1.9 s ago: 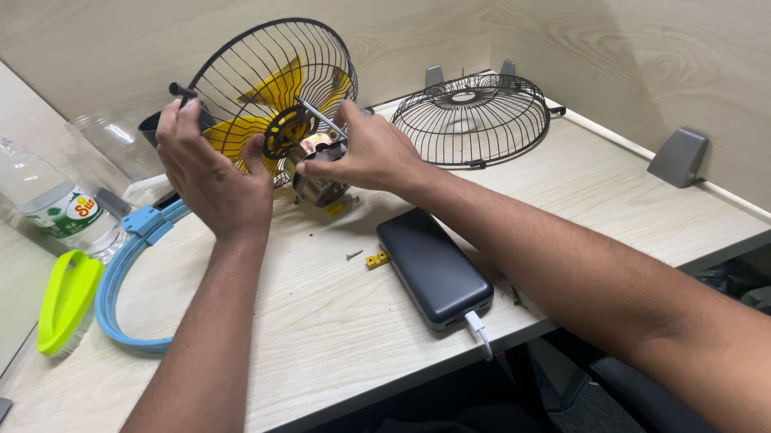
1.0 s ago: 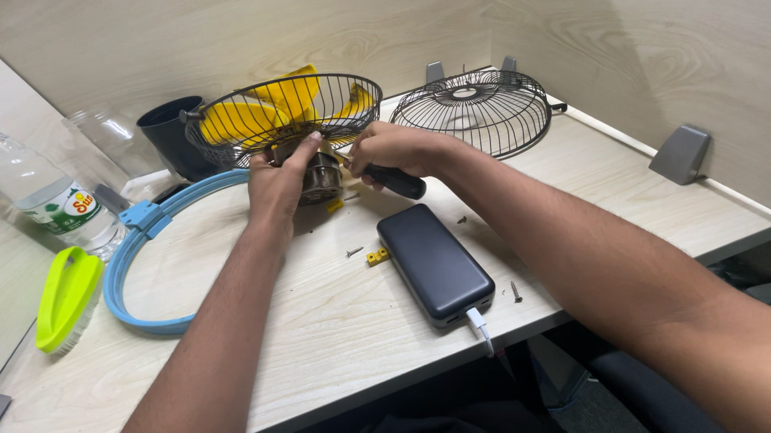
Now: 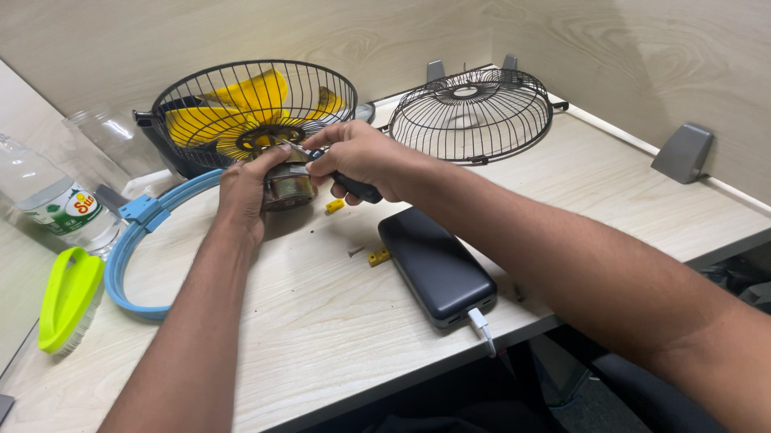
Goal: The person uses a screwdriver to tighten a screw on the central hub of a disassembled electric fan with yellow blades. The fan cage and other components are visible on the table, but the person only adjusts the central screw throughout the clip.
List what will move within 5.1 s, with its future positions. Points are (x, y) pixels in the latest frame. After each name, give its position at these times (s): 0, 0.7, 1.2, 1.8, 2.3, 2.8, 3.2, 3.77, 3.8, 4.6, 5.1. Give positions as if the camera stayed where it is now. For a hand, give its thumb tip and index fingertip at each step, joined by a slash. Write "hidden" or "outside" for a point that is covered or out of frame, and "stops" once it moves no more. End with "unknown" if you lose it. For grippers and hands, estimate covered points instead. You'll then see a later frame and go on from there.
fan assembly with yellow blades, wire cage and motor: (265, 130) (278, 130) (251, 124) (262, 129) (267, 133) (265, 143) (272, 142) (268, 136) (267, 135) (227, 140) (294, 136)
black-handled screwdriver: (337, 174) (336, 171) (300, 171) (316, 156) (321, 158) (310, 167) (328, 187) (321, 191) (319, 189) (318, 157) (369, 138)
left hand: (285, 148)/(285, 152) (289, 148)/(287, 153) (262, 135)/(267, 156) (274, 144)/(269, 149) (271, 152)/(272, 156) (260, 157)/(278, 161) (286, 150)/(280, 163) (283, 146)/(269, 162) (281, 144)/(267, 161) (236, 139)/(233, 157) (332, 151)/(325, 152)
right hand: (311, 168)/(306, 150) (313, 167)/(311, 151) (285, 182)/(284, 162) (313, 171)/(308, 154) (335, 176)/(319, 151) (315, 187)/(302, 172) (304, 180)/(306, 186) (297, 169)/(296, 167) (297, 163)/(295, 169) (296, 157)/(306, 151) (350, 112)/(351, 122)

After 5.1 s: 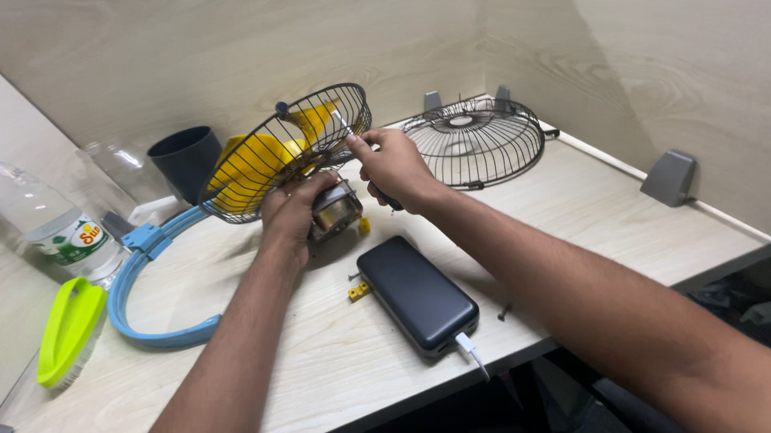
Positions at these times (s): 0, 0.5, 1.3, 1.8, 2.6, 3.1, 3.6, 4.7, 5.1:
fan assembly with yellow blades, wire cage and motor: (296, 161) (248, 176) (258, 168) (253, 171) stops
black-handled screwdriver: (367, 162) (337, 168) (328, 189) (321, 193) (319, 195) (321, 195) (326, 195) stops
left hand: (332, 175)/(326, 175) (280, 173)/(263, 180) (312, 185)/(292, 179) (303, 192)/(287, 183) (301, 189)/(273, 181) (282, 181)/(271, 179) (283, 184)/(282, 181) (283, 184)/(275, 176) (283, 181)/(276, 171)
right hand: (349, 139)/(351, 148) (332, 177)/(345, 181) (324, 200)/(330, 184) (315, 204)/(321, 186) (313, 206)/(319, 191) (319, 206)/(324, 191) stops

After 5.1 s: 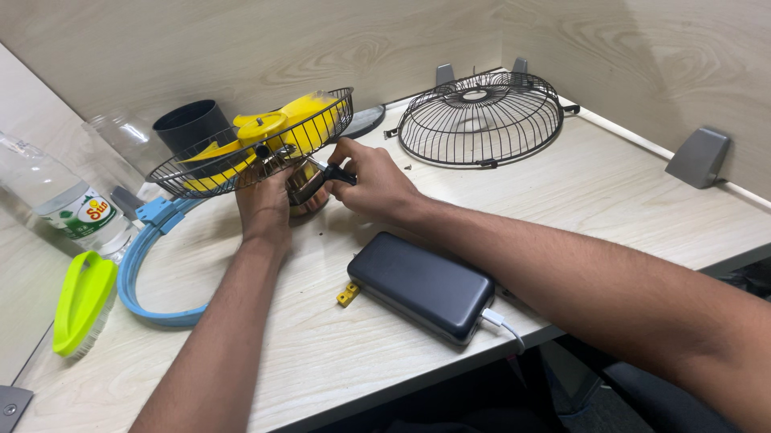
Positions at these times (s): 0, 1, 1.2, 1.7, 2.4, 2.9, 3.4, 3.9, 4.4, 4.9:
black-handled screwdriver: (339, 173) (337, 173) (337, 173) (334, 173) (349, 192) (331, 177) (337, 174) (330, 171) (320, 168) (321, 169)
left hand: (292, 160)/(285, 149) (294, 160)/(293, 154) (295, 159)/(291, 155) (293, 160)/(291, 157) (291, 156)/(282, 146) (295, 158)/(289, 154) (298, 158)/(294, 156) (296, 161)/(290, 150) (302, 161)/(292, 146) (301, 166)/(300, 161)
right hand: (331, 185)/(332, 165) (339, 184)/(335, 165) (332, 185)/(333, 168) (330, 183)/(316, 155) (316, 176)/(303, 175) (329, 189)/(310, 156) (329, 186)/(316, 158) (316, 181)/(314, 160) (309, 177)/(306, 159) (309, 177)/(308, 158)

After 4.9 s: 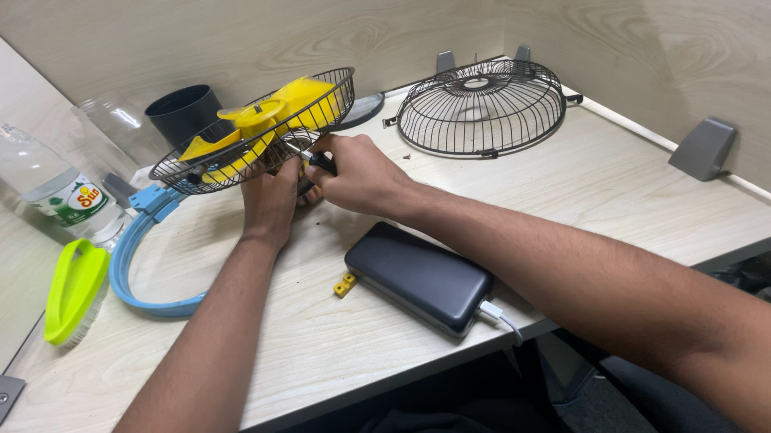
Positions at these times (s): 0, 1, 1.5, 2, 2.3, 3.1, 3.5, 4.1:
fan assembly with yellow blades, wire cage and motor: (261, 137) (270, 137) (272, 142) (284, 136) (284, 135) (292, 123) (278, 138) (278, 141)
black-handled screwdriver: (320, 160) (341, 156) (325, 159) (334, 147) (330, 144) (340, 171) (342, 190) (349, 175)
left hand: (300, 156)/(299, 151) (308, 161)/(297, 158) (314, 150)/(290, 143) (315, 156)/(307, 152) (320, 163)/(312, 154) (313, 156)/(310, 163) (312, 149)/(297, 153) (306, 150)/(281, 152)
right hand: (308, 168)/(307, 148) (321, 153)/(341, 174) (314, 155)/(349, 188) (314, 146)/(338, 178) (312, 142)/(344, 183) (321, 140)/(307, 163) (315, 156)/(318, 194) (328, 153)/(329, 185)

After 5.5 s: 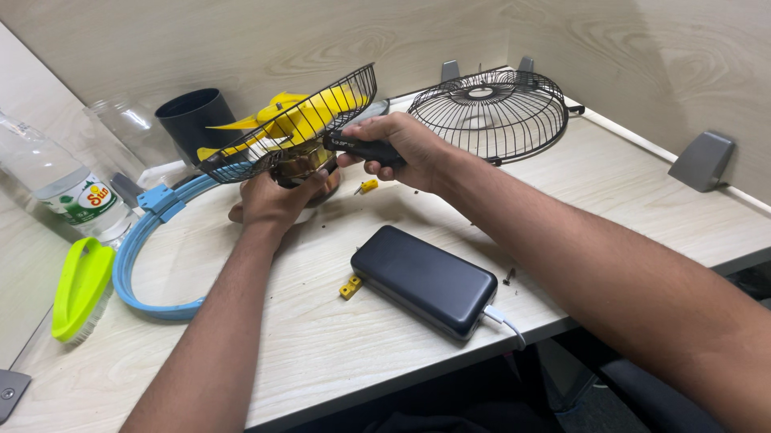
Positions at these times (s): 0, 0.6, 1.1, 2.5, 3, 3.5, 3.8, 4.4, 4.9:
fan assembly with yellow blades, wire cage and motor: (293, 137) (312, 118) (316, 117) (292, 120) (291, 121) (291, 117) (291, 119) (272, 119) (282, 133)
black-handled screwdriver: (355, 147) (363, 138) (350, 134) (328, 140) (335, 140) (346, 134) (333, 140) (341, 157) (389, 62)
left hand: (329, 177)/(304, 161) (263, 140)/(282, 154) (284, 143)/(295, 155) (278, 130)/(210, 129) (313, 157)/(212, 128) (296, 168)/(206, 124) (303, 162)/(205, 127) (288, 154)/(184, 135) (265, 163)/(234, 129)
right hand: (355, 131)/(345, 137) (363, 124)/(368, 129) (350, 143)/(359, 133) (337, 146)/(334, 134) (341, 145)/(336, 134) (352, 132)/(338, 123) (343, 147)/(335, 133) (344, 147)/(330, 149) (420, 71)/(396, 54)

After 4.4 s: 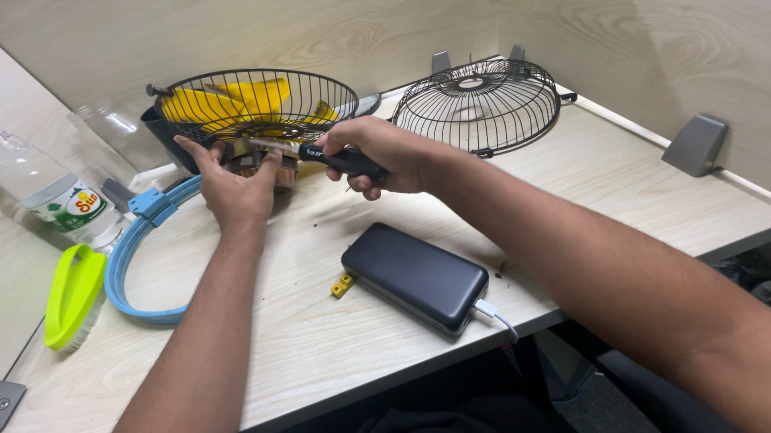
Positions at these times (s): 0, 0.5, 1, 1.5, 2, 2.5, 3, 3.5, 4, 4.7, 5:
fan assembly with yellow blades, wire cage and motor: (258, 120) (269, 134) (274, 134) (285, 131) (275, 138) (296, 149) (303, 140) (306, 145) (292, 140) (303, 141) (293, 141)
black-handled screwdriver: (328, 156) (371, 57) (324, 92) (319, 107) (312, 112) (335, 86) (351, 65) (353, 78) (363, 73) (363, 92) (338, 107)
left hand: (276, 155)/(169, 139) (252, 165)/(220, 131) (252, 165)/(235, 146) (277, 173)/(247, 143) (262, 164)/(238, 145) (293, 188)/(264, 134) (297, 174)/(276, 143) (302, 179)/(285, 145) (275, 145)/(257, 153) (295, 171)/(287, 152) (295, 167)/(292, 153)
right hand: (330, 146)/(317, 148) (404, 66)/(379, 49) (313, 96)/(344, 46) (303, 109)/(326, 77) (299, 120)/(322, 86) (318, 81)/(369, 24) (330, 67)/(383, 32) (355, 45)/(418, 14) (361, 46)/(417, 18) (371, 48)/outside (305, 108)/(346, 64)

